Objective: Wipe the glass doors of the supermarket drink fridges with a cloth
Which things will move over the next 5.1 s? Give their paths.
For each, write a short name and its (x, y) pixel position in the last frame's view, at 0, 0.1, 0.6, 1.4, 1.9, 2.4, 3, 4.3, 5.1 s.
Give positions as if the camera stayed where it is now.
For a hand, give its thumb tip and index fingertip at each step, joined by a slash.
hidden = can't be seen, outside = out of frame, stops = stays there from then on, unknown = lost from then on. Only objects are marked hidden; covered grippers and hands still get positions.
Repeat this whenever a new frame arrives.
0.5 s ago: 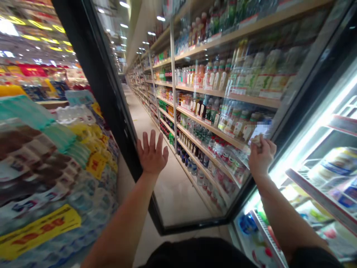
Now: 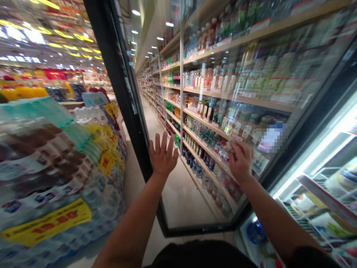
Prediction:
crumpled whitish cloth: (233, 145) (216, 157) (188, 157) (184, 114) (240, 122) (278, 126) (266, 104) (186, 135) (174, 143)
left hand: (176, 148)/(173, 136) (176, 148)/(173, 136) (176, 148)/(174, 136) (176, 148)/(173, 137) (175, 147)/(172, 136) (175, 147)/(172, 136) (175, 149)/(173, 137) (185, 141)/(184, 126) (178, 154)/(178, 143)
right hand: (231, 153)/(229, 144) (220, 160)/(215, 152) (194, 159)/(186, 153) (190, 119)/(180, 107) (239, 130)/(240, 118) (269, 130)/(282, 122) (257, 105)/(271, 92) (217, 126)/(215, 110) (245, 123)/(248, 106)

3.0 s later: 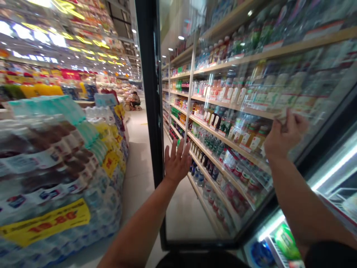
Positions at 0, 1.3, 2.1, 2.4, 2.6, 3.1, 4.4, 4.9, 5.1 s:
crumpled whitish cloth: (283, 118) (204, 142) (190, 149) (192, 146) (186, 155) (217, 146) (266, 104) (244, 97) (240, 138)
left hand: (189, 155)/(189, 143) (201, 148)/(205, 133) (192, 160)/(195, 149) (193, 160)/(197, 148) (189, 162)/(188, 152) (214, 154)/(225, 144) (262, 117)/(270, 106) (241, 120)/(250, 106) (236, 146)/(249, 140)
right hand: (274, 118)/(289, 107) (236, 136)/(235, 120) (262, 135)/(265, 118) (263, 135)/(266, 118) (262, 135)/(267, 119) (257, 135)/(262, 119) (256, 135)/(259, 120) (259, 137)/(264, 121) (260, 137)/(265, 120)

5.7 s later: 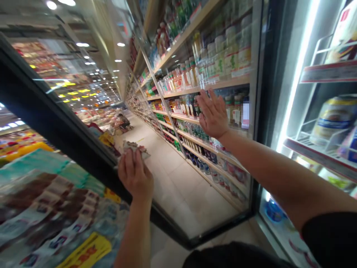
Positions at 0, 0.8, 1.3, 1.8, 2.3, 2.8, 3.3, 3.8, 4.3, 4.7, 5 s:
crumpled whitish cloth: (134, 151) (149, 181) (158, 160) (175, 142) (203, 149) (193, 171) (169, 183) (146, 180) (143, 160) (138, 142) (130, 118)
left hand: (147, 164)/(141, 153) (157, 185)/(161, 179) (166, 170)/(165, 161) (186, 152)/(188, 140) (210, 156)/(214, 147) (199, 178)/(204, 172) (176, 191)/(180, 184) (157, 189)/(156, 180) (153, 167)/(153, 154) (154, 150)/(153, 135) (149, 132)/(144, 114)

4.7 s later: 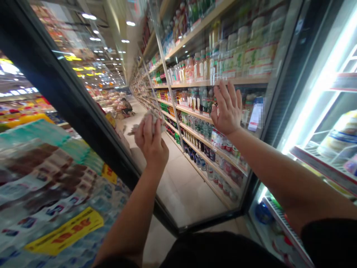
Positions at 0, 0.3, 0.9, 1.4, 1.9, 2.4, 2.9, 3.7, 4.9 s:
crumpled whitish cloth: (147, 124) (144, 97) (215, 99) (208, 100) (201, 70) (189, 61) (164, 67) (144, 51) (145, 49)
left hand: (162, 135)/(164, 119) (160, 115)/(159, 95) (207, 110)/(226, 91) (156, 96)/(137, 69) (155, 96)/(137, 71) (155, 96)/(141, 70) (154, 95)/(142, 71) (154, 95)/(142, 72) (154, 94)/(135, 72)
right hand: (215, 108)/(214, 86) (214, 107)/(214, 86) (204, 120)/(202, 105) (206, 115)/(208, 103) (204, 90)/(198, 70) (190, 82)/(185, 62) (174, 85)/(162, 69) (161, 68)/(141, 46) (157, 66)/(141, 49)

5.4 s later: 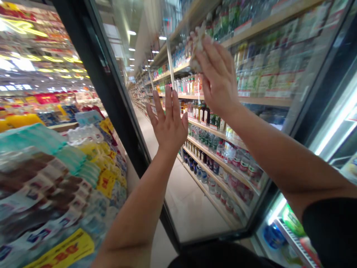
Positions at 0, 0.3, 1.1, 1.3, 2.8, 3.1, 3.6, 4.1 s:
crumpled whitish cloth: (199, 52) (183, 72) (202, 86) (211, 76) (202, 100) (226, 87) (204, 115) (196, 135)
right hand: (206, 77)/(192, 54) (192, 87)/(174, 68) (210, 102)/(196, 83) (213, 97)/(203, 76) (212, 110)/(200, 96) (225, 107)/(218, 88) (213, 126)/(199, 114) (208, 141)/(192, 138)

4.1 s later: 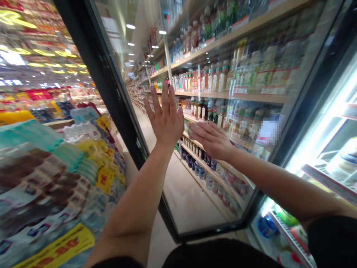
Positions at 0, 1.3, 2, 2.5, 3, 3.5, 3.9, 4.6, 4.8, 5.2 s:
crumpled whitish cloth: (193, 130) (212, 124) (273, 61) (234, 71) (209, 84) (195, 112) (188, 104) (162, 66) (212, 114) (203, 124)
left hand: (182, 108)/(171, 87) (183, 109)/(174, 86) (182, 108)/(173, 86) (182, 109)/(173, 85) (182, 110)/(173, 86) (192, 126)/(200, 116) (192, 112)/(188, 100) (177, 81)/(166, 58) (204, 119)/(209, 106) (203, 130)/(206, 116)
right hand: (205, 136)/(189, 132) (223, 130)/(211, 123) (264, 79)/(271, 57) (237, 89)/(231, 67) (217, 96)/(207, 77) (219, 109)/(222, 81) (227, 108)/(228, 87) (238, 102)/(246, 81) (236, 103)/(238, 83) (232, 104)/(238, 83)

